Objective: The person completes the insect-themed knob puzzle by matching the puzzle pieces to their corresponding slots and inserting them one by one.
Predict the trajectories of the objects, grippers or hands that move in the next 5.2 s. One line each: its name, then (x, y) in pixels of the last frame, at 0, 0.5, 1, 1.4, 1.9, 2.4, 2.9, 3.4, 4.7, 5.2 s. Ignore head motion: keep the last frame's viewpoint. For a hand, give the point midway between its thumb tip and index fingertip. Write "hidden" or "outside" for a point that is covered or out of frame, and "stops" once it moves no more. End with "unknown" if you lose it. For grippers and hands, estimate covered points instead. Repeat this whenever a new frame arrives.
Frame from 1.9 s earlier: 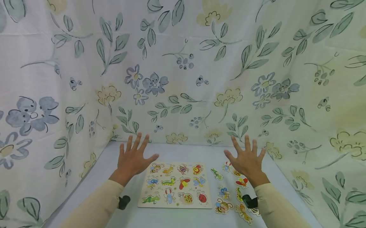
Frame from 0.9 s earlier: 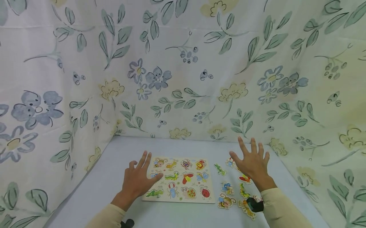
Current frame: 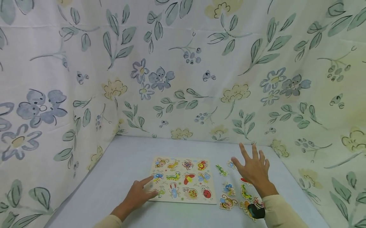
striped bee puzzle piece with blue wings: (228, 203) (228, 203) (228, 203) (228, 203) (228, 203) (228, 203) (228, 203) (225, 202) (206, 167) (190, 161)
left hand: (155, 186) (152, 190) (152, 190) (152, 192) stops
right hand: (238, 151) (240, 154) (244, 155) (245, 162) (241, 173) (231, 187) (226, 199) (224, 205) (204, 168) (192, 162)

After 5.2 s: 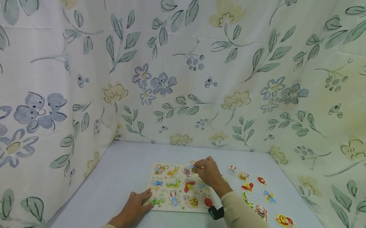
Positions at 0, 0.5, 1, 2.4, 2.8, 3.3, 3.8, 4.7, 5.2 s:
striped bee puzzle piece with blue wings: (192, 168) (183, 165) (169, 165) (159, 170) stops
right hand: (194, 168) (182, 165) (168, 165) (158, 171) (157, 171) (159, 171) (168, 163) (204, 164) (234, 176)

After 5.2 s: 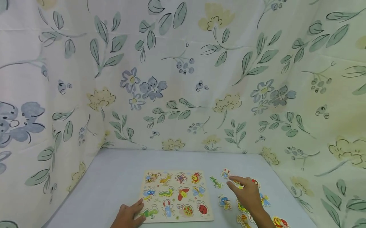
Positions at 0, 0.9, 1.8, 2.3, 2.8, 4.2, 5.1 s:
orange ant puzzle piece: (244, 221) (244, 221) (244, 221) (243, 220) (242, 219) (221, 178) (194, 171)
right hand: (228, 181) (246, 205) (244, 223) unknown

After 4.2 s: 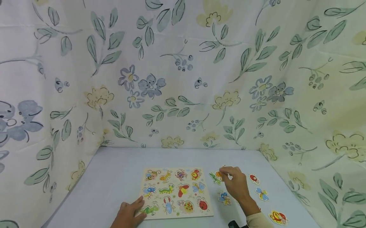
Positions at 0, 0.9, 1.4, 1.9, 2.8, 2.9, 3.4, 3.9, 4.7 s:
orange ant puzzle piece: (221, 175) (194, 168) (180, 169) (170, 169) (163, 178) (163, 177) (163, 178) (163, 178) (166, 176)
right hand: (220, 173) (192, 166) (178, 167) (168, 167) (163, 177) (162, 177) (162, 178) (163, 179) (173, 163)

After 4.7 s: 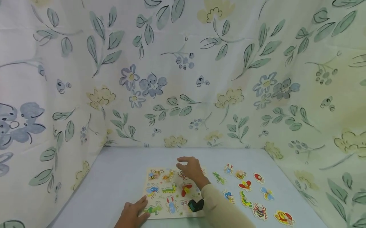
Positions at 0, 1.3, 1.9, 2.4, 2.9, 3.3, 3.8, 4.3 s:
dark red striped spider puzzle piece: (260, 212) (260, 212) (260, 212) (260, 212) (260, 211) (260, 206) (257, 192) (241, 177)
right hand: (176, 163) (232, 171) (252, 190) (258, 206) (258, 210) (262, 206) (259, 191) (244, 177)

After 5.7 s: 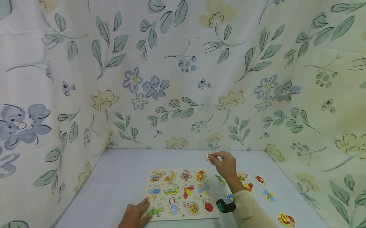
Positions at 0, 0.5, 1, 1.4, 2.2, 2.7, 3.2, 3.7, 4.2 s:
dark red striped spider puzzle piece: (210, 157) (201, 156) (194, 158) (189, 161) (184, 174) stops
right hand: (211, 157) (202, 155) (194, 156) (189, 160) (185, 171) (184, 175) (184, 175) (192, 166) (207, 160)

